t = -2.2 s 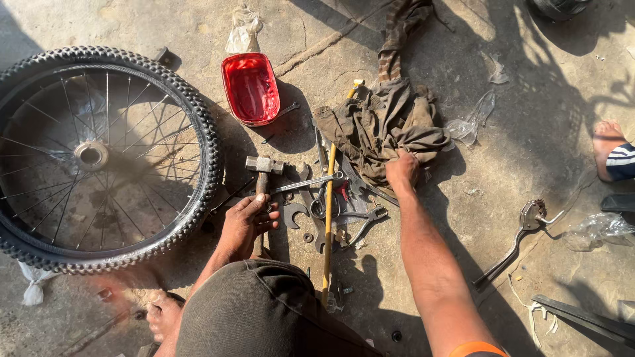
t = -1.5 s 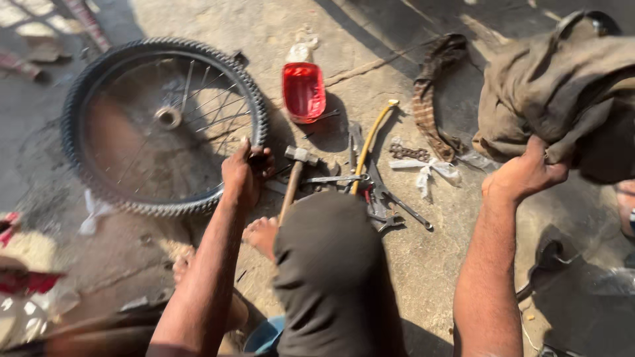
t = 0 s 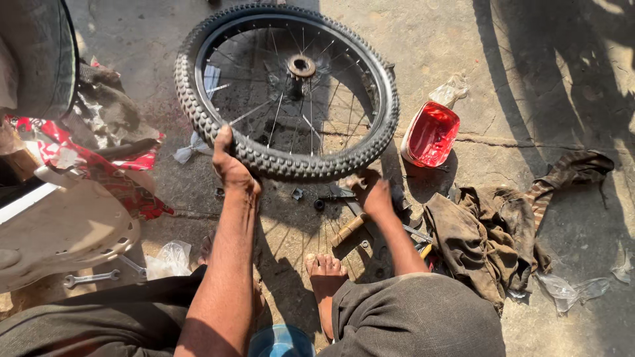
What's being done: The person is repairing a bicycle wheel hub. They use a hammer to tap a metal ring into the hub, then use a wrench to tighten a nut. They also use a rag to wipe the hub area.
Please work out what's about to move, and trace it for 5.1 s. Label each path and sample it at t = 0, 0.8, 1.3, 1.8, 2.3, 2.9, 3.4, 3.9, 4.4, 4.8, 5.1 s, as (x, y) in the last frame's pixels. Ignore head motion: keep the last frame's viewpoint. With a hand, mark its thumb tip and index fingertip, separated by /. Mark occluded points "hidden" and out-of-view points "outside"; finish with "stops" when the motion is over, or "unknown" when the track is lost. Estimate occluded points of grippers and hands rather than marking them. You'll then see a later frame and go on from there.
bicycle wheel with knobby tire: (290, 91) (288, 120) (294, 139) stops
hammer with wooden handle: (352, 227) (352, 227) (352, 227) (352, 227) (352, 227) (390, 203) (399, 197) (316, 140) (320, 133) (328, 136) (313, 135)
small dark metal socket piece: hidden hidden hidden hidden (317, 180) (297, 131) (294, 132) (291, 134) (294, 131) (260, 133) (262, 135)
left hand: (227, 128)/(231, 127) (241, 180)/(222, 181) (294, 187)/(284, 185) (307, 203)/(298, 207) (320, 180)/(318, 175) (302, 136)/(302, 123) (299, 142)/(299, 123) (298, 141)/(296, 131) (298, 143)/(293, 125) (265, 142)/(258, 129) (270, 143)/(265, 132)
right hand: (350, 181)/(358, 171) (333, 234)/(339, 230) (332, 236)/(337, 231) (346, 245)/(352, 235) (351, 215)/(364, 197) (374, 224)/(390, 218) (378, 216)/(388, 210) (326, 164)/(325, 130) (327, 160)/(328, 127) (326, 160)/(327, 132) (324, 161)/(323, 128)

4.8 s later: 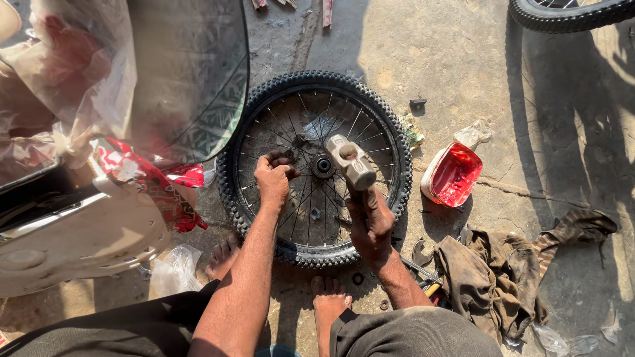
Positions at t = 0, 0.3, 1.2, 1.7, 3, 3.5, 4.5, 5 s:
bicycle wheel with knobby tire: (316, 169) (316, 169) (316, 169) (316, 169) (316, 169) (316, 169) (374, 140) (356, 79)
hammer with wooden handle: (356, 180) (336, 173) (340, 170) (339, 185) (396, 229) (396, 252) (402, 254) (402, 254)
small dark metal socket piece: (283, 161) (284, 163) (288, 166) (288, 166) (300, 154) (269, 172) hidden hidden
left hand: (287, 171)/(281, 156) (292, 171)/(287, 159) (294, 173)/(292, 159) (292, 175)/(290, 163) (307, 158)/(297, 147) (270, 175)/(271, 171) (317, 132)/(326, 115) (315, 48)/(315, 18)
right hand: (350, 203)/(359, 179) (343, 198)/(348, 167) (344, 194)/(350, 166) (343, 205)/(345, 175) (389, 244)/(406, 230) (393, 252)/(390, 245) (488, 158)/(478, 133) (517, 136)/(516, 127)

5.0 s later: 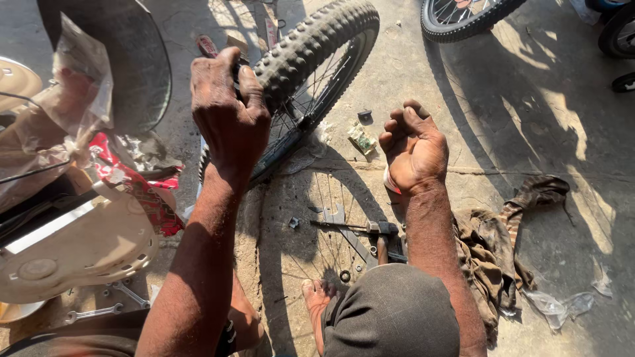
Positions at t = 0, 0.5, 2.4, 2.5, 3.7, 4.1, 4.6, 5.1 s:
bicycle wheel with knobby tire: (290, 94) (289, 104) (390, 127) (385, 126) (383, 116) (361, 98) (351, 79) (366, 100)
left hand: (242, 70)/(237, 52) (241, 77)/(239, 52) (435, 139)/(447, 118) (432, 139)/(445, 116) (421, 121)/(434, 86) (380, 90)/(379, 64) (363, 84)/(358, 53) (382, 108)/(396, 71)
right hand: (411, 108)/(410, 102) (403, 118)/(395, 112) (407, 274)/(407, 274) (383, 284)/(379, 283) (371, 244)/(369, 247) (355, 233)/(356, 232) (317, 203)/(321, 189) (409, 232)/(424, 215)

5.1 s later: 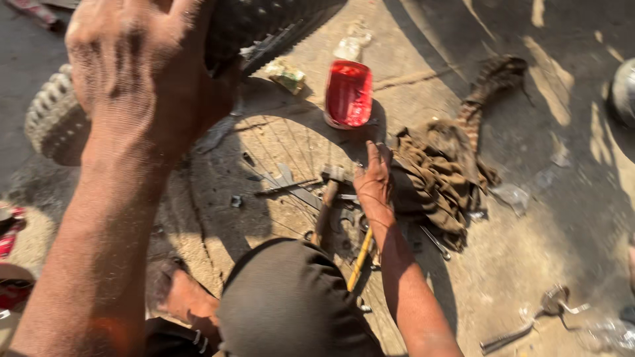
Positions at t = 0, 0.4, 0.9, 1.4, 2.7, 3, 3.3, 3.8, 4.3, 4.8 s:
bicycle wheel with knobby tire: (184, 60) (250, 78) (221, 151) (223, 181) (228, 166) (226, 170) (230, 173) (225, 171) (208, 156) (208, 156)
crumpled brown rag: (437, 178) (488, 166) (478, 168) (460, 167) stops
hammer with wooden handle: (330, 193) (330, 193) (330, 193) hidden hidden hidden (370, 215) (356, 204) (342, 192) (342, 192)
small dark metal socket piece: hidden hidden hidden hidden hidden hidden hidden hidden (199, 184) (215, 156)
metal hub ring: hidden hidden hidden hidden hidden hidden hidden (317, 203) (269, 177) (220, 150)
left hand: (226, 60)/outside (295, 65)/outside (253, 163)/(254, 127) (245, 267)/(251, 249) (262, 250)/(267, 232) (261, 251)/(264, 233) (262, 255)/(264, 239) (255, 253)/(252, 236) (208, 182)/(197, 175) (221, 157)/(211, 142)
right hand: (357, 171)/(367, 147) (539, 204)/(555, 195) (496, 183)/(508, 170) (328, 180)/(329, 175) (328, 235)/(339, 224) (338, 227)/(344, 221) (349, 231)/(351, 225) (310, 202)/(311, 192) (244, 167)/(218, 150) (336, 225)/(353, 216)

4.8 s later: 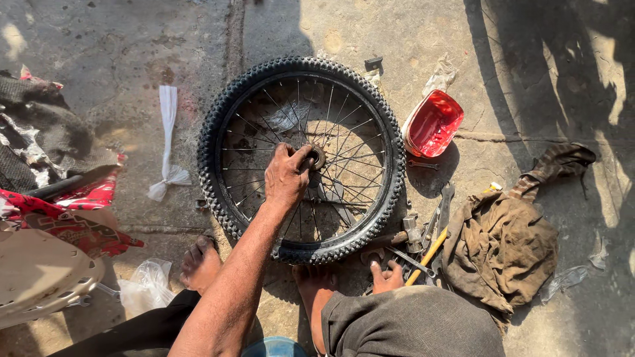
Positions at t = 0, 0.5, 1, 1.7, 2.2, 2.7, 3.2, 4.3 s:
hammer with wooden handle: (399, 238) (399, 238) (399, 238) (399, 238) (401, 233) (362, 192) (337, 170) (351, 162)
small dark metal socket piece: (309, 161) (310, 157) (308, 159) (308, 156) (310, 154) (312, 156) (315, 159) (321, 158)
left hand: (313, 164)/(310, 148) (316, 170)/(317, 161) (310, 168)/(305, 151) (308, 163)/(310, 147) (313, 164)/(310, 145) (315, 167)/(313, 148) (316, 167)/(313, 149) (315, 168)/(307, 149)
right hand: (377, 264)/(394, 261) (395, 263)/(412, 261) (395, 269)/(413, 263) (397, 268)/(410, 259) (385, 249)/(397, 238) (364, 220)/(369, 200) (336, 189)/(343, 174) (346, 187)/(354, 168)

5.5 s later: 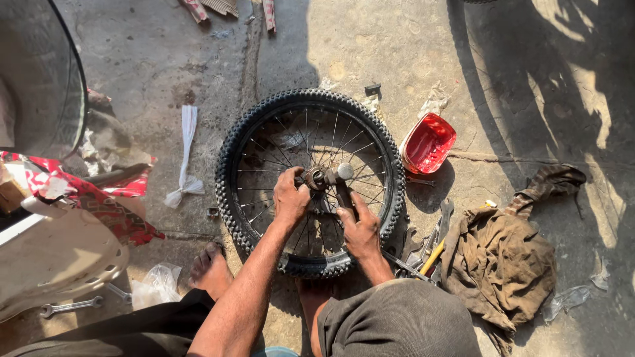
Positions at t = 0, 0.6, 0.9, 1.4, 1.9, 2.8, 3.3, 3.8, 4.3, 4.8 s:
bicycle wheel with knobby tire: (311, 182) (311, 182) (311, 182) (308, 190) (305, 176) (402, 175) (424, 166) (420, 163) (412, 168) (412, 164)
hammer with wooden handle: (340, 186) (392, 231) (414, 268) hidden hidden hidden hidden hidden hidden hidden
small dark metal socket piece: (303, 179) (315, 178) hidden hidden hidden hidden hidden hidden hidden hidden
left hand: (303, 188)/(300, 170) (315, 180)/(315, 167) (331, 201)/(329, 198) (344, 233)/(342, 219) (341, 206)/(331, 198) (345, 179)/(350, 173) (396, 159)/(377, 161) (381, 134)/(367, 147) (399, 162)/(364, 168) (356, 129)/(354, 152)
right hand: (341, 212)/(352, 194) (386, 251)/(396, 237) (402, 263)/(401, 256) (384, 239)/(383, 235) (371, 255)/(367, 263) (504, 169)/(492, 180) (512, 166)/(496, 167) (500, 165)/(486, 167) stops

